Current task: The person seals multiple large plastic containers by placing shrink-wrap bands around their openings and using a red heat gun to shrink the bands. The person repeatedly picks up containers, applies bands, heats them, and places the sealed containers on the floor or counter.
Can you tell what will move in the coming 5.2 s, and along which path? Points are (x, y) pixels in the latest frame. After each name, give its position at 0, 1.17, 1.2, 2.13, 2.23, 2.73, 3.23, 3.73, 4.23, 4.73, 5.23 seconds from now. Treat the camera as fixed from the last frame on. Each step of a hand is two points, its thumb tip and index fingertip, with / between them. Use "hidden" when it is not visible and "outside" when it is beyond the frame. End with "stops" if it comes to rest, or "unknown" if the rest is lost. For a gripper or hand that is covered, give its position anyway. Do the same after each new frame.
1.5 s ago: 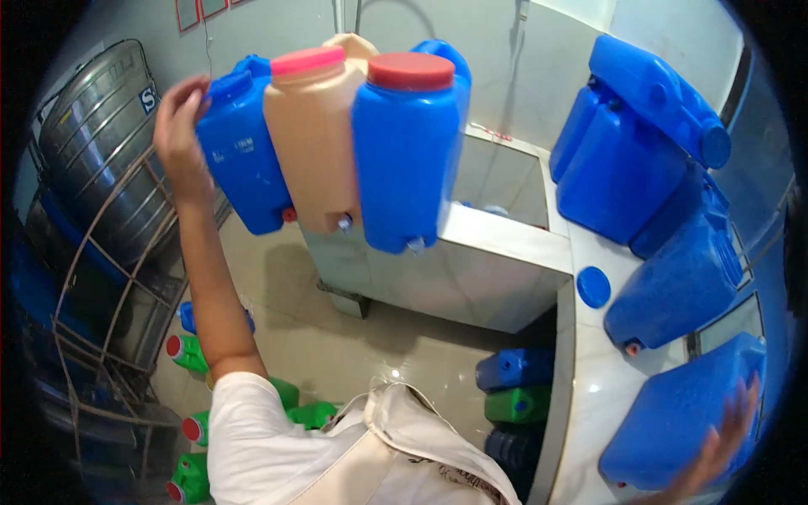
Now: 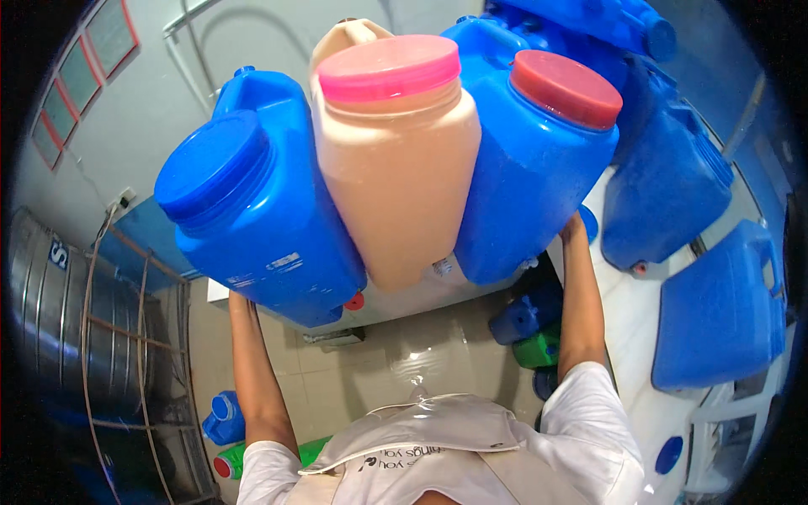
red and black heat gun: hidden hidden hidden hidden hidden hidden (734, 406) (637, 405) (538, 363) (490, 341) (486, 328)
printed shrink-wrap band: hidden (708, 460) (708, 459) (724, 444) (725, 431) (572, 386) (417, 331) (403, 296) (395, 292) stops
left hand: (247, 251)/(245, 251) (661, 346)/(682, 334) (661, 357)/(681, 348) (709, 430)/(713, 422) (705, 414)/(709, 404) (514, 349)/(508, 351) (386, 309)/(383, 308) (396, 291)/(391, 285) (411, 291)/(407, 285) (379, 294)/(388, 280) (379, 294)/(386, 277)
right hand: (554, 182)/(535, 183) (704, 464)/(704, 464) (704, 464)/(704, 464) unknown

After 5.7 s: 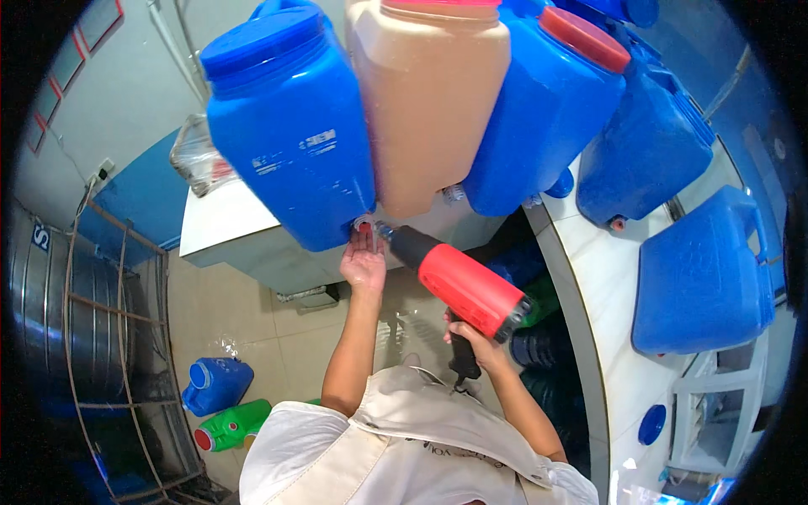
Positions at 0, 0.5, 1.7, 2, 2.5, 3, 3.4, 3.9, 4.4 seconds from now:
red and black heat gun: (463, 287) (516, 288) (604, 387) (726, 461) (759, 375) (764, 381) (768, 371) stops
round blue container lid: (561, 184) (561, 184) (561, 184) (561, 184) (561, 184) (561, 184) (561, 184) (561, 184) (544, 172)
left hand: (349, 243)/(355, 226) (423, 213)/(434, 198) (434, 266)/(444, 263) (476, 278)/(479, 277) (510, 274)/(513, 266) (576, 208)/(581, 198) (647, 238)/(655, 235) (561, 192)/(564, 175) (560, 193)/(544, 165)
right hand: (453, 327)/(450, 314) (497, 323)/(495, 310) (587, 412)/(587, 402) (700, 481)/(706, 480) (753, 386)/(759, 387) unknown

